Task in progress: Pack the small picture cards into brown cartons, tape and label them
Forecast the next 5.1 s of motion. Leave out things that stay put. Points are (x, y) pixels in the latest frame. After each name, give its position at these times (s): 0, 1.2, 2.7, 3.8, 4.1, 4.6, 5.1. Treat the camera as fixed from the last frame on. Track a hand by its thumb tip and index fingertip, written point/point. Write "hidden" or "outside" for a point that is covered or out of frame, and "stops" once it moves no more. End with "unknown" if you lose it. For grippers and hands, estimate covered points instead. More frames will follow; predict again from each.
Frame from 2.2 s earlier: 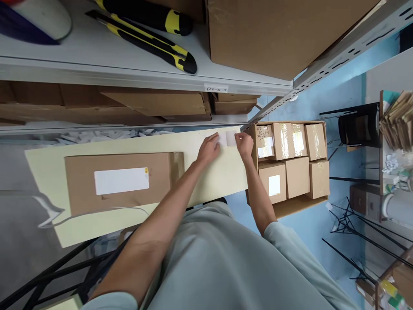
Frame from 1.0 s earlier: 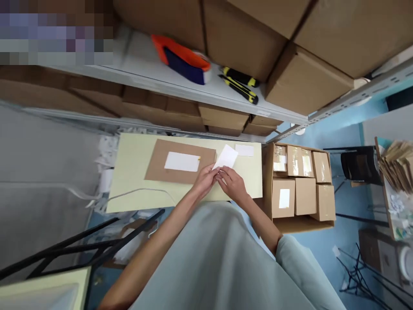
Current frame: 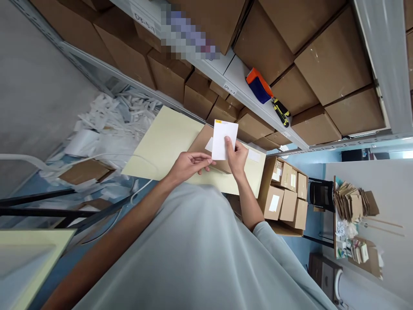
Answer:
white adhesive label with yellow mark: (224, 139) (218, 146) (189, 145) (218, 144) (218, 146) (226, 154) (234, 158)
left hand: (215, 161)/(212, 161) (216, 154)/(213, 155) (182, 139)/(184, 146) (178, 108)/(179, 119) (215, 140)/(210, 144) (225, 153)/(217, 151) (234, 157)/(223, 153)
right hand: (227, 136)/(229, 151) (220, 151)/(218, 154) (194, 134)/(200, 144) (226, 143)/(225, 149) (211, 162)/(210, 164) (221, 173)/(217, 177) (241, 157)/(238, 160)

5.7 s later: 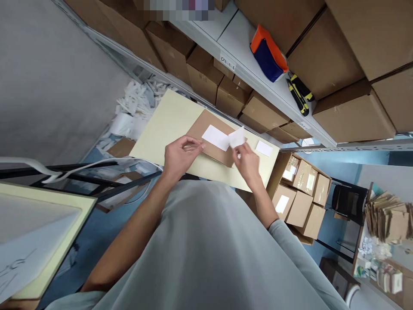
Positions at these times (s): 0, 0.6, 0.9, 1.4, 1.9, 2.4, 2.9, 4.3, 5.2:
white adhesive label with yellow mark: (236, 138) (212, 138) (214, 137) (216, 137) (215, 138) (214, 137) (217, 139) (217, 142) hidden
long brown taped carton: (214, 139) (214, 139) (214, 139) (214, 139) (214, 139) (214, 139) (214, 139) (214, 139) (252, 166)
left hand: (207, 145)/(201, 143) (204, 128)/(203, 129) (207, 127)/(205, 129) (209, 129)/(208, 130) (209, 129)/(209, 130) (208, 131)/(211, 125) (213, 144)/(219, 133) (207, 154)/(209, 139) (237, 164)/(229, 162)
right hand: (236, 149)/(235, 153) (221, 134)/(221, 136) (222, 134)/(222, 136) (224, 134)/(223, 137) (224, 136)/(222, 138) (224, 136)/(226, 129) (217, 148)/(223, 138) (231, 152)/(238, 143) (273, 179)/(274, 174)

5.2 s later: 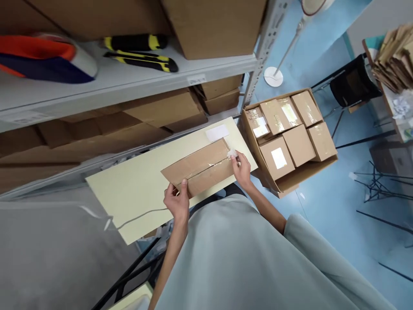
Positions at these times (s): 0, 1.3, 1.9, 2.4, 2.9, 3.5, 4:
white adhesive label with yellow mark: hidden (314, 207) (322, 158) (327, 133) (327, 95) (321, 98) (321, 98)
long brown taped carton: (199, 170) (305, 219) (316, 172) (315, 144) (317, 103) (313, 105) (313, 105)
left hand: (185, 181)/(183, 183) (291, 222)/(285, 221) (305, 182)/(295, 180) (301, 139)/(298, 130) (311, 112)/(309, 100) (315, 148)/(311, 145) (356, 193)/(347, 187)
right hand: (233, 157)/(234, 148) (330, 236)/(321, 229) (347, 174)/(337, 169) (335, 161)/(326, 161) (320, 124)/(316, 123) (340, 171)/(332, 167) (391, 216)/(377, 209)

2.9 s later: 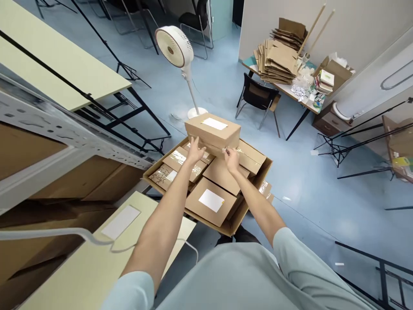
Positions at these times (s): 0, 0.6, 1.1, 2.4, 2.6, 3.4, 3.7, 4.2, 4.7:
left hand: (209, 146)/(203, 136) (212, 192)/(213, 187) (270, 218)/(264, 212) unknown
right hand: (224, 151)/(223, 151) (253, 196)/(249, 193) (318, 213)/(308, 209) unknown

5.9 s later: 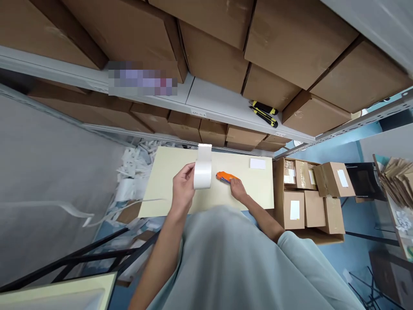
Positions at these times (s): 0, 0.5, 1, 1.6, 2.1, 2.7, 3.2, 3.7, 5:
orange and blue tape dispenser: (225, 178) (254, 211) (324, 288) hidden hidden hidden hidden hidden hidden
thin whitish tape roll: (203, 174) (240, 205) outside outside outside outside outside outside hidden
left hand: (203, 167)/(202, 167) (240, 191)/(240, 191) outside/(349, 308) outside outside outside outside outside outside
right hand: (232, 184)/(228, 184) (257, 203)/(260, 193) outside outside outside outside outside outside outside

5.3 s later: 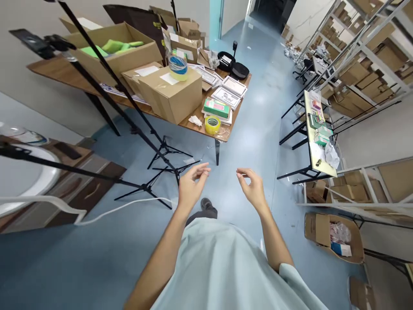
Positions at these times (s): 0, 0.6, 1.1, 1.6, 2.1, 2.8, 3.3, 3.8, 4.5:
yellow tape roll: (212, 123) (208, 119) (208, 121) (211, 123) (204, 123) (206, 123) (210, 122) (210, 117) (211, 96)
yellow tape roll: (212, 130) hidden hidden hidden (206, 127) hidden hidden (208, 122) (201, 118)
left hand: (207, 172)/(208, 165) (205, 131)/(202, 128) (211, 125)/(200, 120) (215, 129)/(203, 121) (212, 124)/(201, 125) (210, 130)/(196, 122) (213, 126)/(201, 119) (217, 118)/(202, 113) (201, 111)/(191, 114)
right hand: (238, 174)/(234, 172) (206, 123)/(205, 123) (203, 120)/(206, 124) (210, 122)/(212, 122) (216, 119)/(215, 120) (204, 124)/(208, 125) (208, 123)/(212, 122) (205, 108)/(208, 116) (208, 89)/(212, 97)

